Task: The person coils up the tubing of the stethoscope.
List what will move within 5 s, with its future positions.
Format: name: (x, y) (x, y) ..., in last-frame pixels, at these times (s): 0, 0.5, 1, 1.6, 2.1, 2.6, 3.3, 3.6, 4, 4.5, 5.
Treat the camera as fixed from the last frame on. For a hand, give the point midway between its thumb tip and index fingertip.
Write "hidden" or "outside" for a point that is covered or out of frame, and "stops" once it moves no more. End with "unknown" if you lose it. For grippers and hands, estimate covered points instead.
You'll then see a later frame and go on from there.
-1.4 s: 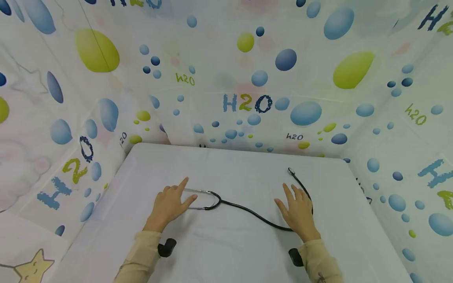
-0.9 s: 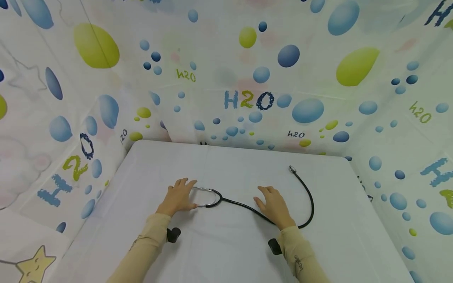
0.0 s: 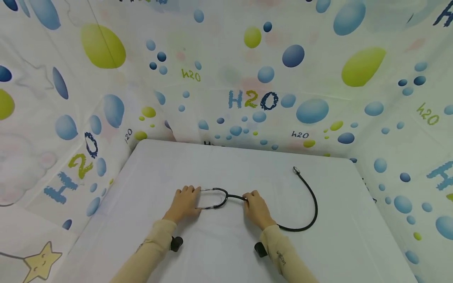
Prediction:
black stethoscope: (236, 197) (241, 186) (243, 189) (245, 188) (246, 187) (245, 189) (242, 189) (240, 183) (243, 188) (245, 196) (249, 205)
left hand: (194, 199) (202, 202) (205, 211) (207, 203) (210, 199) (212, 196) (213, 191) (209, 189) (215, 192) (219, 201) (224, 207)
right hand: (238, 199) (244, 188) (248, 189) (250, 190) (250, 193) (246, 201) (239, 208) (243, 210) (234, 210) (236, 202) (238, 201)

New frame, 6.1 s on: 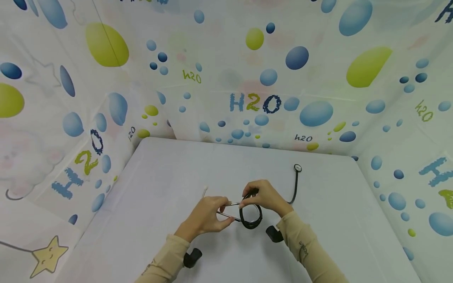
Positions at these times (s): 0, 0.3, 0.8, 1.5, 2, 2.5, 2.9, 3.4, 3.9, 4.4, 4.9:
black stethoscope: (249, 212) (249, 215) (250, 213) (251, 213) (251, 215) (247, 208) (240, 197) (235, 185) (236, 185) (234, 186) (233, 188)
left hand: (226, 214) (227, 215) (227, 214) (233, 211) (235, 215) (230, 208) (223, 199) (218, 189) (219, 188) (217, 190) (216, 191)
right hand: (236, 201) (233, 204) (236, 199) (237, 198) (240, 195) (245, 193) (244, 199) (241, 204) (246, 201) (247, 204) (256, 196)

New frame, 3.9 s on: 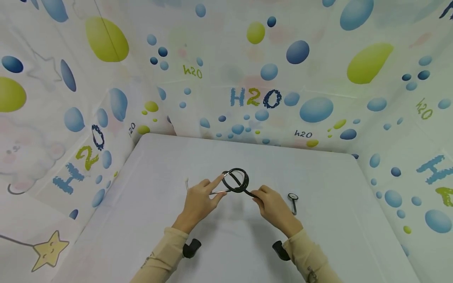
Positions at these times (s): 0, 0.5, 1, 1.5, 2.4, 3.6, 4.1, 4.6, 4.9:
black stethoscope: (236, 182) (235, 183) (234, 184) (245, 199) (253, 209) stops
left hand: (220, 185) (218, 186) (217, 187) (230, 199) (236, 211) (235, 213) (237, 215) (233, 215) (232, 214)
right hand: (247, 197) (247, 201) (256, 192) (241, 191) (240, 197) (238, 199) (242, 198) (242, 193) (242, 193)

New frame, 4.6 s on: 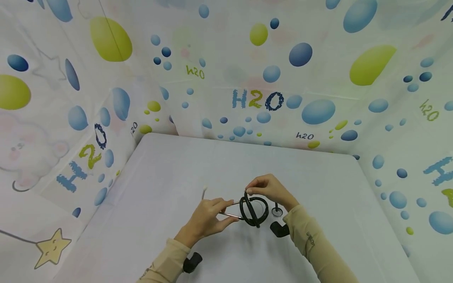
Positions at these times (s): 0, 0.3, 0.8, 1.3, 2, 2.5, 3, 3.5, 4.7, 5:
black stethoscope: (251, 211) (251, 210) (248, 210) (243, 203) (238, 197) (231, 185) (224, 179) (230, 186) (242, 223) (240, 222)
left hand: (231, 212) (231, 212) (228, 212) (221, 206) (217, 202) (209, 191) (204, 186) (210, 191) (222, 222) (219, 221)
right hand: (241, 192) (241, 192) (238, 193) (234, 198) (236, 201) (233, 206) (244, 202) (232, 202) (235, 206) (233, 206)

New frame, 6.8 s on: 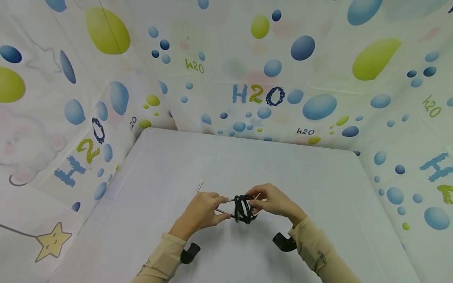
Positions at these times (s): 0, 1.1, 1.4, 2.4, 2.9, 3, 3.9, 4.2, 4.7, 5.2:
right hand: (242, 201) (245, 196) (245, 193) (238, 189) (245, 200) (245, 202) (241, 204) (245, 203) (240, 202) (239, 204)

